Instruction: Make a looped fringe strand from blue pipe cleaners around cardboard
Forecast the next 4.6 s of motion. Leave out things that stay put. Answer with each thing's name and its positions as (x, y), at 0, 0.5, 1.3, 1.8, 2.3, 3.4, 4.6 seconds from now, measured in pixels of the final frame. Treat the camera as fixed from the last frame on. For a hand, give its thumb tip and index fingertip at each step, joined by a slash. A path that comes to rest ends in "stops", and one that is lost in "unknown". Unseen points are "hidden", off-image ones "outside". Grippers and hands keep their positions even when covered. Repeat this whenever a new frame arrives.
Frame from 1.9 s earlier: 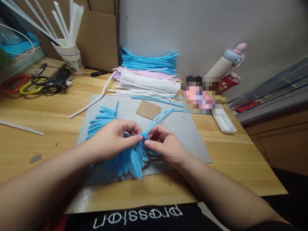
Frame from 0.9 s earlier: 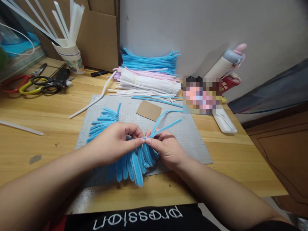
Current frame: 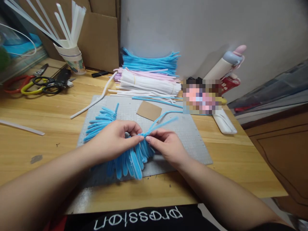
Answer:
blue pipe cleaner looped fringe strand: (123, 155) (123, 157) (124, 155) (115, 145) (124, 152) (126, 157) (124, 152)
left hand: (146, 138)/(141, 140) (145, 139)/(141, 141) (146, 136)/(141, 139) (140, 137)/(138, 139) (145, 131)/(140, 134) (145, 139)/(145, 139) (143, 134)/(144, 124)
right hand: (147, 137)/(149, 140) (148, 137)/(148, 140) (149, 141)/(150, 143) (141, 146)/(145, 149) (147, 139)/(145, 133) (148, 137)/(149, 139) (146, 135)/(147, 135)

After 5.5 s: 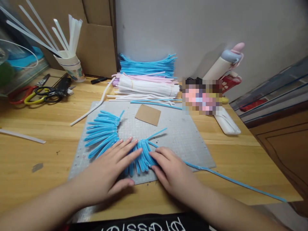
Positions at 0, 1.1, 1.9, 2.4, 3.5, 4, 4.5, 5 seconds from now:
blue pipe cleaner looped fringe strand: (120, 153) (119, 155) (118, 158) (116, 159) stops
left hand: (133, 179)/(143, 151) (132, 164)/(130, 143) (131, 160)/(140, 153) (130, 160)/(136, 156) (131, 160)/(139, 153) (131, 161)/(139, 150) stops
right hand: (155, 166)/(147, 156) (156, 161)/(147, 149) (153, 159)/(146, 153) (145, 148)/(140, 146) (144, 153)/(141, 152) (142, 166)/(143, 159) (147, 164)/(147, 162) (151, 162)/(150, 163)

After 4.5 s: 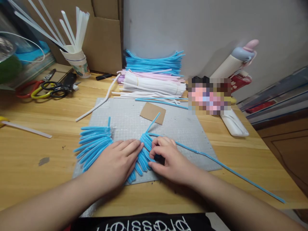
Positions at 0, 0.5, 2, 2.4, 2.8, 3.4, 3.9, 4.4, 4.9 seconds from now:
left hand: (137, 159)/(144, 147) (137, 159)/(143, 147) (131, 159)/(146, 150) (131, 160)/(146, 151) (131, 160)/(146, 151) (133, 159)/(146, 151) stops
right hand: (152, 163)/(152, 160) (156, 161)/(155, 161) (157, 159)/(158, 164) (157, 157)/(158, 155) (159, 152)/(158, 155) (162, 156)/(159, 161) (162, 152)/(157, 152) (158, 156)/(160, 162) (160, 152)/(158, 155)

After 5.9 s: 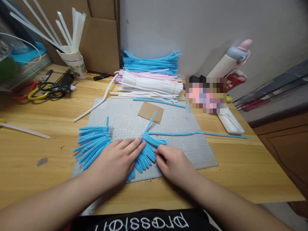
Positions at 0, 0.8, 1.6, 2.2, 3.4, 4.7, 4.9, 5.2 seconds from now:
left hand: (136, 158)/(146, 145) (136, 158)/(146, 144) (136, 157)/(147, 146) (137, 157)/(146, 147) (137, 157)/(149, 142) stops
right hand: (158, 155)/(158, 160) (160, 147)/(157, 150) (159, 153)/(155, 153) (164, 149)/(164, 155) (164, 149)/(162, 153) (163, 145)/(158, 144) stops

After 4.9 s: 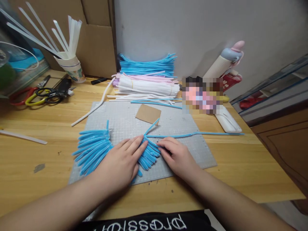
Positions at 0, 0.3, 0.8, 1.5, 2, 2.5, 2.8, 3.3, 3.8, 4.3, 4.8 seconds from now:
blue pipe cleaner looped fringe strand: (119, 159) (119, 159) (119, 159) (119, 159) (116, 159) (115, 165) (116, 166) (112, 177) (109, 169) (109, 170) (110, 178)
left hand: (136, 160)/(148, 143) (136, 161)/(148, 143) (138, 160)/(149, 141) (134, 160)/(147, 141) (139, 143)/(139, 138) (144, 142)/(142, 145) (140, 151)/(141, 154) (138, 163)/(139, 168) (136, 157)/(137, 158) (136, 159)/(136, 161) (136, 164)/(132, 169)
right hand: (161, 148)/(155, 146) (162, 148)/(156, 145) (162, 153)/(158, 155) (161, 141)/(159, 141) (150, 140)/(147, 141) (145, 146)/(147, 144) (142, 160)/(145, 153) (144, 165)/(136, 168) (150, 150)/(152, 163) (137, 160)/(140, 158) (140, 163)/(140, 164)

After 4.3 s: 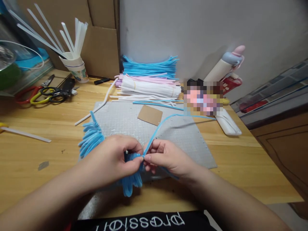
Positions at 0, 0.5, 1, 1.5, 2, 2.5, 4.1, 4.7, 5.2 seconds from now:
blue pipe cleaner looped fringe strand: (115, 168) (115, 176) (118, 158) (118, 155) (117, 157) (119, 162) (119, 151) (120, 152) (119, 154)
left hand: (140, 159)/(140, 160) (140, 163)/(136, 168) (140, 140)/(139, 138) (138, 187)/(148, 154) (126, 164)/(133, 138) (110, 132)/(109, 128) (134, 170)/(136, 154) (131, 167)/(136, 152) (152, 140)/(142, 139)
right hand: (142, 159)/(143, 157) (144, 162)/(144, 163) (154, 142)/(149, 131) (149, 168)/(145, 157) (150, 153)/(148, 151) (158, 139)/(157, 142) unknown

